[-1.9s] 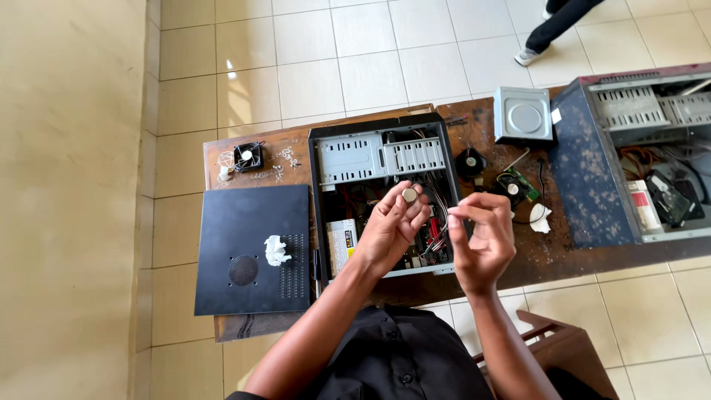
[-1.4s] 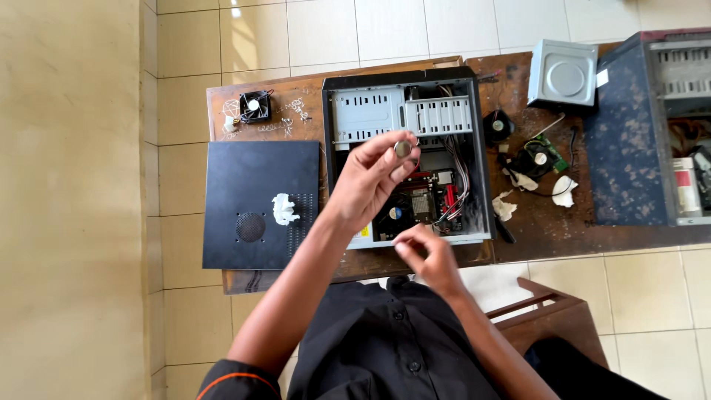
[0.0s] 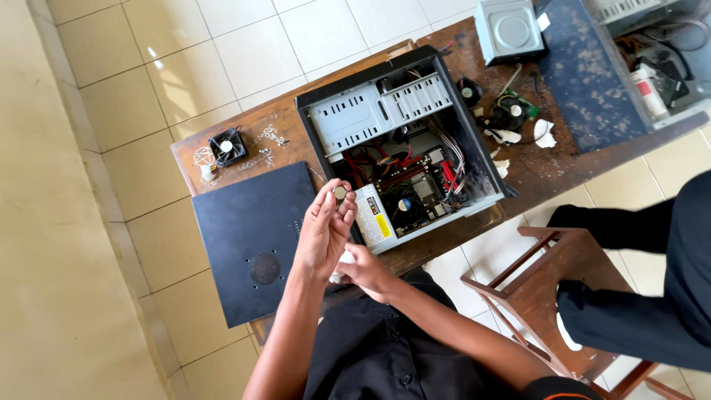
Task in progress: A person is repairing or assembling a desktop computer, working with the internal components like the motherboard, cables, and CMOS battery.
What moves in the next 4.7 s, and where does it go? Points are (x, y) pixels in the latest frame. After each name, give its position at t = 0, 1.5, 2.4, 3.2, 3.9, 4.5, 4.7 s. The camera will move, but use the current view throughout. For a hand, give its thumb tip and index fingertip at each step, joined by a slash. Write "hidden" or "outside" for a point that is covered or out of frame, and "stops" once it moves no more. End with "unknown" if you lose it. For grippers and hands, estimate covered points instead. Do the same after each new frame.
silver coin-cell CMOS battery: (340, 192) (436, 147) (431, 144) (453, 132) stops
crumpled white tissue: (342, 264) (444, 155) (445, 150) (438, 161) stops
left hand: (332, 195)/(340, 181) (432, 145)/(444, 144) (424, 141)/(435, 137) (447, 127)/(460, 125) stops
right hand: (326, 264)/(327, 245) (443, 167)/(447, 165) (442, 159)/(442, 155) (433, 163)/(437, 153) (442, 157)/(445, 137) (437, 168)/(439, 152) (436, 165)/(444, 147)

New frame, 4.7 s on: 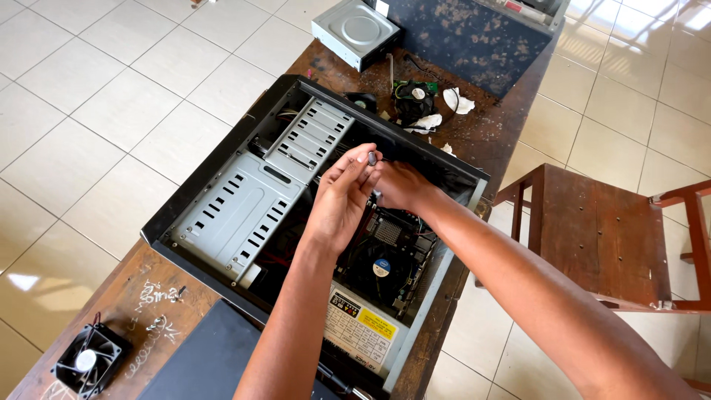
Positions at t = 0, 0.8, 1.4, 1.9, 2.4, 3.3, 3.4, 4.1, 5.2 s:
silver coin-cell CMOS battery: (371, 159) (371, 163) (369, 163) (369, 162) (365, 161) (364, 160) (360, 160) stops
crumpled white tissue: (377, 196) (376, 200) (375, 199) (374, 199) (379, 188) hidden hidden (382, 200) (405, 196)
left hand: (362, 156)/(374, 146) (361, 158)/(373, 150) (362, 158)/(372, 149) (361, 155)/(371, 146) (357, 157)/(367, 147) (355, 155)/(366, 146) (353, 154)/(362, 145) (351, 153)/(360, 143) (350, 165)/(354, 149)
right hand: (374, 205)/(370, 182) (374, 209)/(372, 190) (370, 202)/(364, 189) (372, 203)/(381, 198) (376, 194)/(381, 187) (369, 205)/(366, 200) (355, 185)/(355, 190) (386, 198)/(382, 194) (418, 201)/(423, 195)

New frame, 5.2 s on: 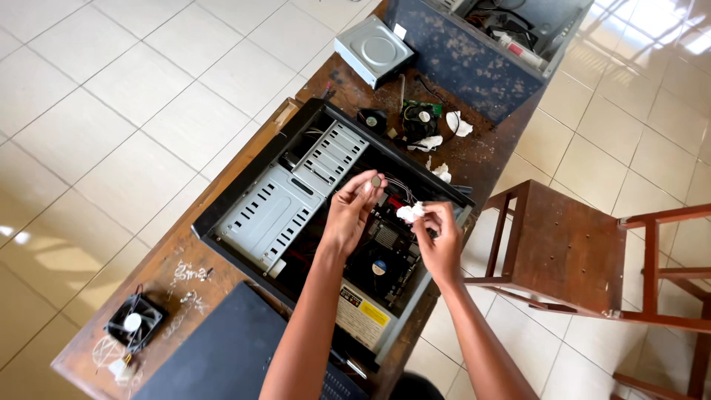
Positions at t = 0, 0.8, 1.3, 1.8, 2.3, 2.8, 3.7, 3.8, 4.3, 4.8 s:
silver coin-cell CMOS battery: (375, 182) hidden hidden hidden hidden (385, 228) hidden hidden hidden (382, 229)
crumpled white tissue: (411, 212) (389, 218) (402, 230) (407, 220) (407, 223) (420, 217) (391, 226) (395, 227) (400, 233) (547, 178)
left hand: (370, 185)/(373, 170) (397, 227)/(395, 218) (406, 236)/(399, 227) (409, 231)/(405, 227) (405, 228)/(400, 222) (382, 230)/(381, 227) (387, 232)/(383, 217) (388, 233)/(387, 221) (390, 236)/(397, 228) (378, 235)/(379, 223)
right hand: (421, 218)/(426, 214) (397, 224)/(391, 215) (407, 236)/(405, 232) (411, 228)/(409, 222) (409, 229)/(411, 225) (423, 218)/(420, 211) (399, 227)/(390, 217) (401, 234)/(389, 216) (399, 237)/(392, 227) (540, 181)/(545, 167)

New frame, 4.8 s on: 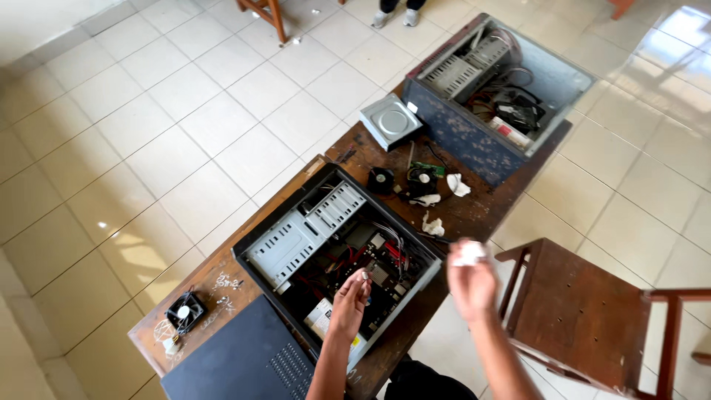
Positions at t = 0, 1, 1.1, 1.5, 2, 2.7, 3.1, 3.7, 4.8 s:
crumpled white tissue: (470, 253) (374, 276) (375, 275) (372, 268) (372, 266) (375, 273) (376, 275) (387, 265) (376, 278)
left hand: (359, 279)/(364, 269) (369, 282)/(377, 276) (370, 281)/(376, 276) (368, 273)/(371, 269) (367, 266)/(368, 260) (369, 270)/(370, 261) (367, 269)/(372, 265) (368, 270)/(371, 263) (372, 277)/(374, 273)
right hand: (466, 255)/(468, 245) (369, 281)/(370, 278) (371, 275)/(370, 274) (373, 272)/(369, 265) (373, 266)/(372, 256) (378, 270)/(371, 262) (375, 275)/(372, 267) (388, 264)/(387, 253) (375, 277)/(371, 274)

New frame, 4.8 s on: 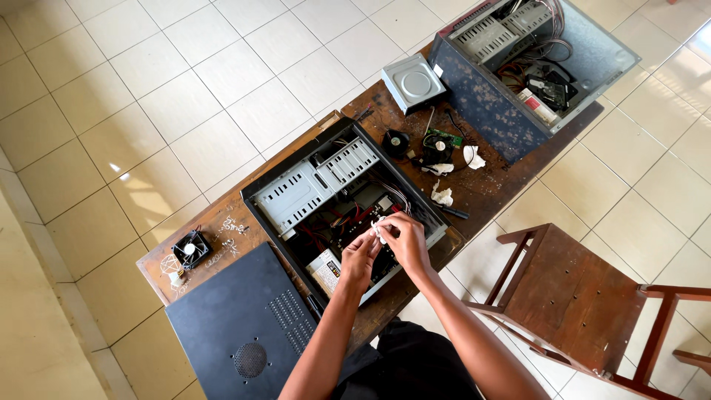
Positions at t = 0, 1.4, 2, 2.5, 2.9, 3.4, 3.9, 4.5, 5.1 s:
silver coin-cell CMOS battery: hidden (365, 230) (362, 225) (359, 220) (357, 216) (324, 210) (338, 238) (313, 237) (338, 240)
crumpled white tissue: (380, 229) (389, 223) (379, 225) (380, 224) (383, 239) (316, 259) (253, 278) stops
left hand: (374, 231)/(377, 228) (362, 231)/(360, 228) (375, 234)/(375, 229) (380, 227)/(380, 225) (353, 220)/(355, 220) (319, 217)/(322, 205) (328, 233)/(344, 230) (306, 233)/(320, 231) (332, 238)/(332, 231)
right hand: (378, 230)/(375, 226) (393, 226)/(391, 217) (380, 232)/(379, 228) (381, 227)/(381, 218) (391, 238)/(389, 233) (288, 334)/(282, 321) (375, 262)/(373, 251) (322, 283)/(319, 275) (340, 246)/(337, 229)

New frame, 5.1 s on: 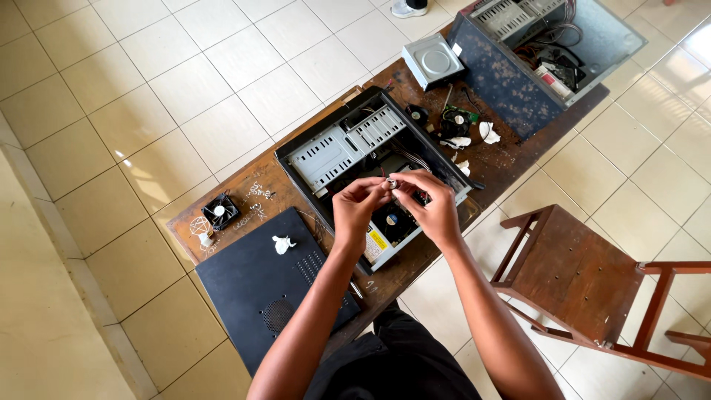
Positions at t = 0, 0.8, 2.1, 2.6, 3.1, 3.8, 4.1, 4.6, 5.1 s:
silver coin-cell CMOS battery: (392, 183) (402, 177) (388, 191) (400, 183) (409, 176) (413, 182) (414, 183) (414, 185) hidden
left hand: (386, 182)/(384, 177) (399, 178)/(396, 172) (384, 190)/(386, 186) (406, 167)/(412, 179) (408, 169)/(409, 177) (411, 177)/(415, 178) (414, 183)/(416, 181) (415, 177)/(414, 180) (409, 179)/(414, 174)
right hand: (396, 188)/(394, 172) (403, 183)/(402, 169) (432, 221)/(425, 223) unknown

